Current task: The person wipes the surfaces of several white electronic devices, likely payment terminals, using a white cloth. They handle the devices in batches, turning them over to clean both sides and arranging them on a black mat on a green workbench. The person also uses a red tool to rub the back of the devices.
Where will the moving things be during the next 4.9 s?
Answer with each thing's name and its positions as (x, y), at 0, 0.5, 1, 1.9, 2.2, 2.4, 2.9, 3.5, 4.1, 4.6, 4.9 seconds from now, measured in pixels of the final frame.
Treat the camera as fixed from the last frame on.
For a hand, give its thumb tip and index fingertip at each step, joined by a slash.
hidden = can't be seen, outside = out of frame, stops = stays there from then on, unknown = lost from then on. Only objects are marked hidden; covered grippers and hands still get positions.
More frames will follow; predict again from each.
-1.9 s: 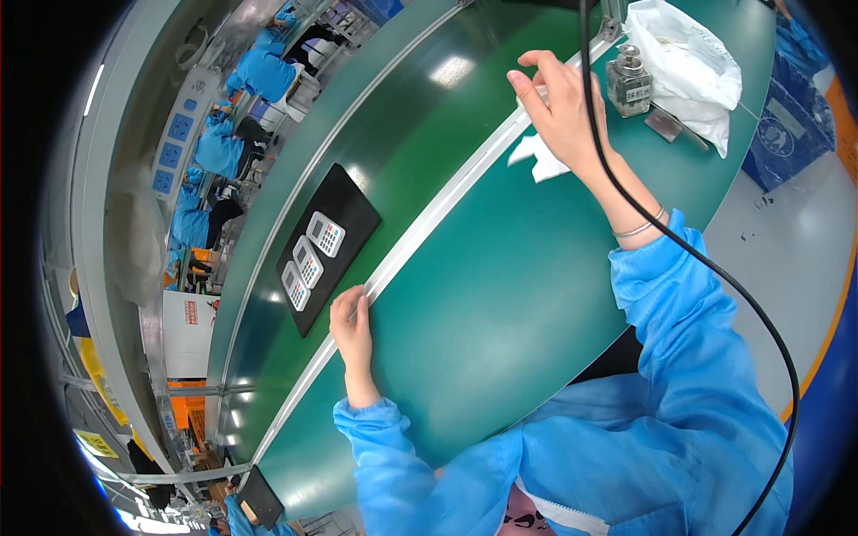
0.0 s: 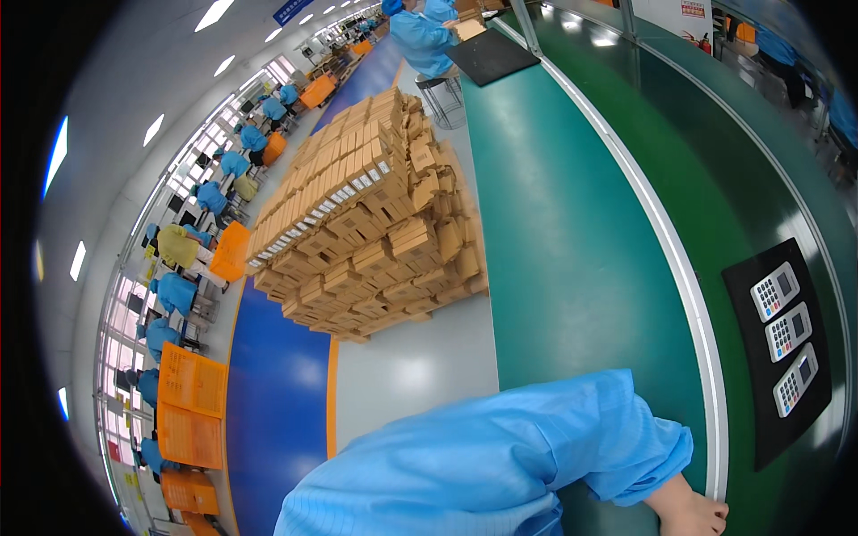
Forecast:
white and grey payment terminal: hidden hidden hidden (611, 494) (611, 494) (611, 494) (610, 471) (615, 475) (609, 460) stops
left hand: outside outside outside (771, 411)/(779, 410) (693, 371)/(700, 374) (601, 397)/(625, 387) (515, 492)/(592, 445) (521, 505)/(582, 455) outside outside outside

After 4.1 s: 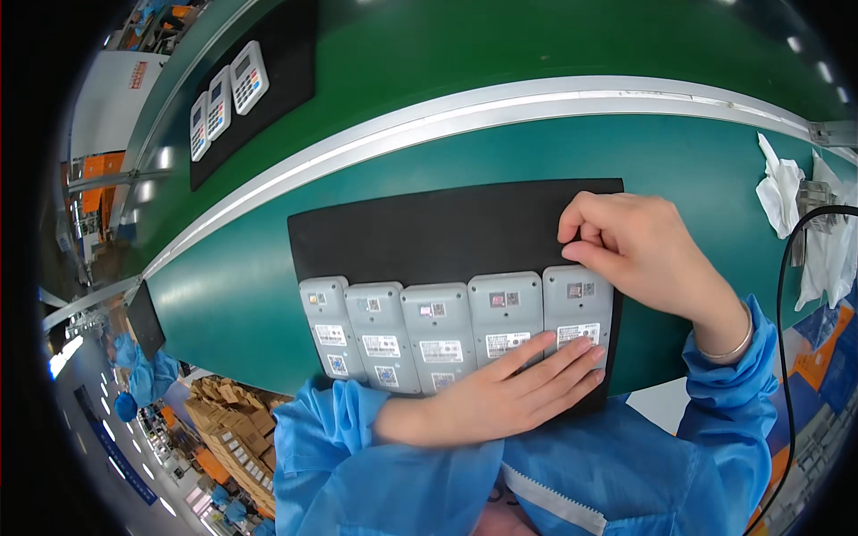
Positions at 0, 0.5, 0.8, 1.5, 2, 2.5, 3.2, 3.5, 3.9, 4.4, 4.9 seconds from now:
red scraper tool: hidden hidden hidden (782, 247) (704, 205) (591, 146) (606, 149) (601, 147) (608, 124) (537, 123) (540, 123)
left hand: (552, 393)/(592, 370) (549, 397)/(589, 377) (531, 380)/(575, 365) (533, 370)/(582, 353) (536, 410)/(580, 363) (539, 408)/(582, 372) (542, 413)/(587, 370) (547, 397)/(587, 367) (559, 390)/(605, 357) (549, 405)/(594, 365) (545, 405)/(592, 365)
right hand: (566, 263)/(579, 238) (560, 287)/(581, 244) (549, 280)/(570, 242) (776, 260)/(784, 266) (711, 227)/(721, 224) (620, 164)/(606, 127) (626, 161)/(612, 130) (626, 158)/(614, 133) (628, 132)/(620, 111) (541, 124)/(546, 102) (534, 146)/(542, 104)

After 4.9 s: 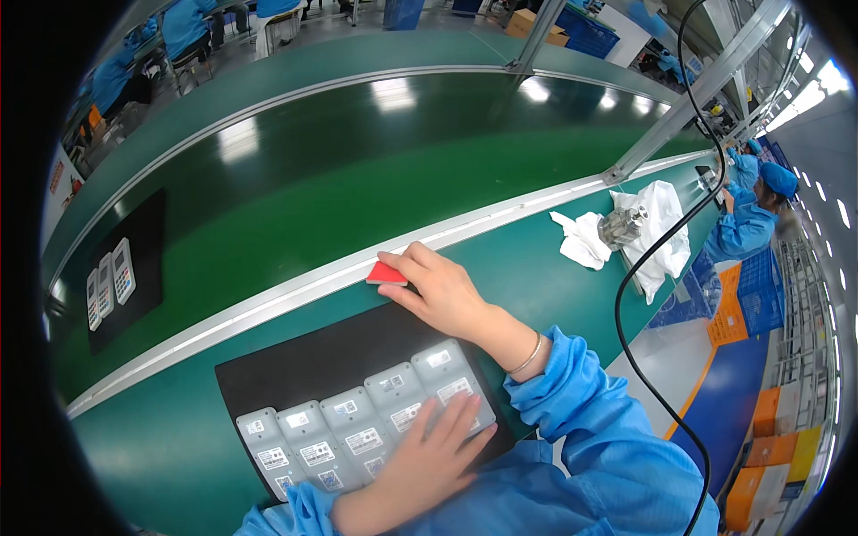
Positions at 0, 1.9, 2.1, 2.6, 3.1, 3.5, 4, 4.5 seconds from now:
red scraper tool: (387, 273) (421, 273) (430, 275) (429, 314) (447, 310) (445, 311) (440, 332) (442, 330)
right hand: (387, 291)/(386, 259) (441, 273)/(423, 266) (443, 269)/(424, 258) (413, 343)/(416, 304) (430, 340)/(438, 298) (442, 306)/(447, 302) (440, 344)/(432, 325) (442, 343)/(431, 322)

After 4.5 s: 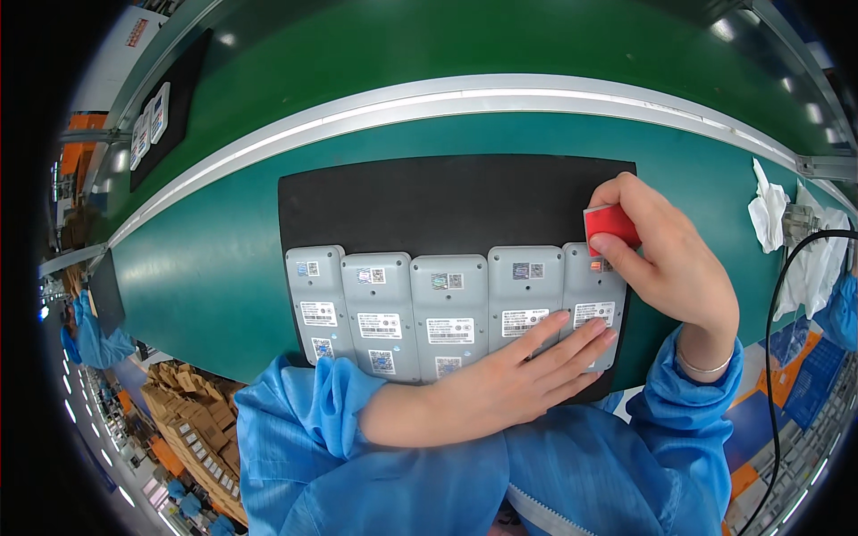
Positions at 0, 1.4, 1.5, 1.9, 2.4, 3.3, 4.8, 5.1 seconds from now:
red scraper tool: (610, 226) (600, 233) (616, 225) (601, 236) (605, 230) (604, 227) (640, 109) (698, 180)
right hand: (602, 242)/(601, 209) (597, 248)/(596, 216) (607, 240)/(606, 208) (596, 252)/(597, 218) (601, 249)/(599, 214) (604, 240)/(601, 208) (646, 114)/(647, 97) (699, 192)/(705, 179)

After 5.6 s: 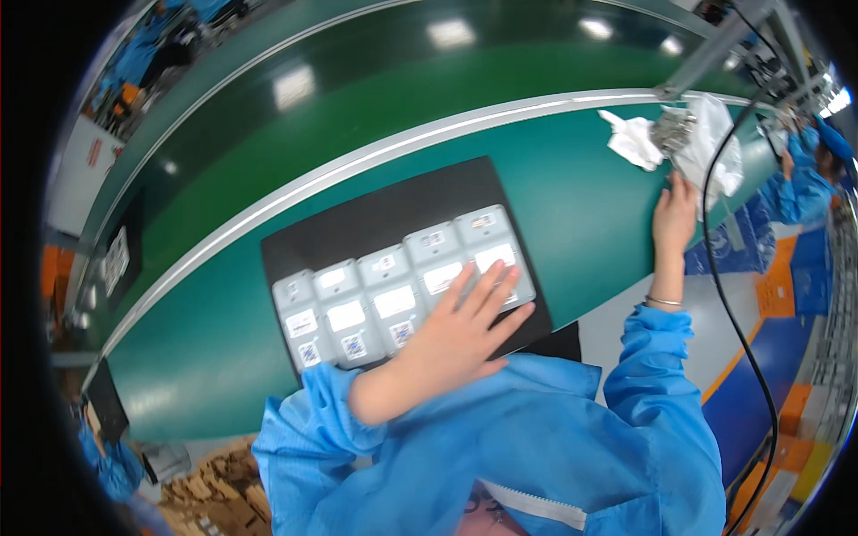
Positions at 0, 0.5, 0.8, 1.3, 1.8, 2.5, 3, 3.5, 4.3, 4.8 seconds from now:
white and grey payment terminal: (302, 320) (301, 324) (303, 319) (307, 287) (307, 287) (307, 287) (303, 294) (299, 296) (311, 300) (316, 302)
white and grey payment terminal: (346, 314) (346, 314) (346, 314) (350, 301) (352, 281) stops
white and grey payment terminal: (394, 299) (394, 299) (394, 299) (394, 299) (403, 277) (409, 264) stops
white and grey payment terminal: (441, 275) (441, 275) (441, 275) (441, 275) (441, 275) (441, 275) (441, 275) (463, 246) stops
white and grey payment terminal: (495, 257) (495, 257) (498, 255) (511, 240) (512, 242) (532, 244) (547, 240) (536, 233) (512, 240) (512, 233)
left hand: (505, 365)/(531, 310) (349, 374)/(294, 339) (383, 390)/(300, 338) (425, 379)/(412, 342) (449, 351)/(450, 310) (391, 372)/(311, 310) (339, 364)/(291, 319) (280, 367)/(288, 310) (301, 339)/(292, 307) (360, 358)/(317, 286)
right hand: (667, 193)/(677, 175) (572, 253)/(559, 223) (545, 259)/(517, 231) (557, 253)/(535, 228) (561, 251)/(539, 228) (576, 239)/(557, 221) (585, 227)/(570, 213) (571, 216)/(556, 202) (557, 238)/(530, 209) (514, 299)/(493, 230)

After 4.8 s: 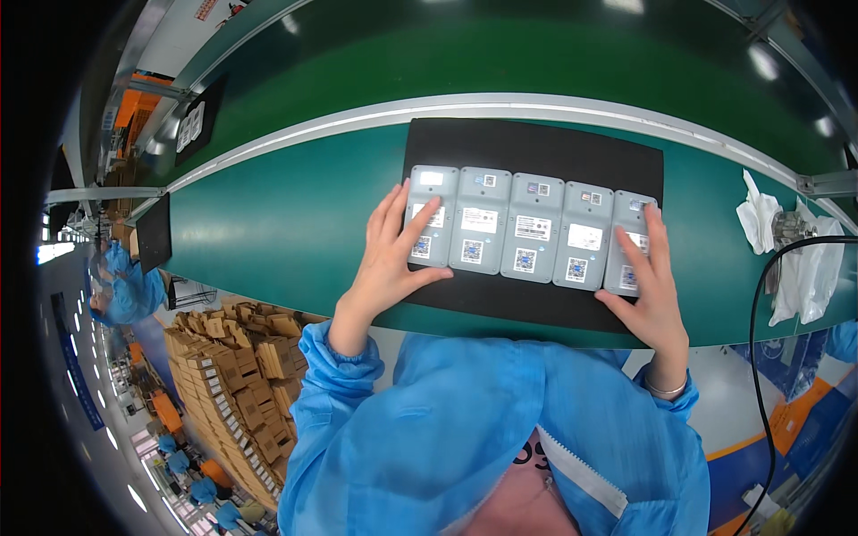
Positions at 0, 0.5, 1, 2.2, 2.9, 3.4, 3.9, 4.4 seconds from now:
white and grey payment terminal: (429, 216) (487, 223) (485, 219) (520, 333) (520, 346) (533, 318) (515, 281) (544, 290)
white and grey payment terminal: (479, 220) hidden hidden (537, 309) (529, 320) (541, 293) (514, 259) (549, 266)
white and grey payment terminal: (534, 228) (534, 228) hidden (556, 228) (549, 229) (576, 226) (564, 211) (568, 209)
white and grey payment terminal: (585, 237) hidden hidden (550, 257) (541, 264) (563, 250) (554, 230) (562, 228)
white and grey payment terminal: (631, 244) (594, 238) (547, 225) (550, 283) (536, 294) (554, 273) (540, 247) (556, 249)
left hand: (443, 278)/(435, 200) (505, 291)/(493, 210) (498, 277)/(484, 200) (534, 342)/(516, 204) unknown
right hand: (600, 294)/(616, 230) (562, 287)/(595, 210) (515, 284)/(578, 191) (524, 299)/(594, 208) (525, 281)/(575, 197) (573, 309)/(603, 227) (552, 309)/(614, 206) (565, 306)/(616, 203)

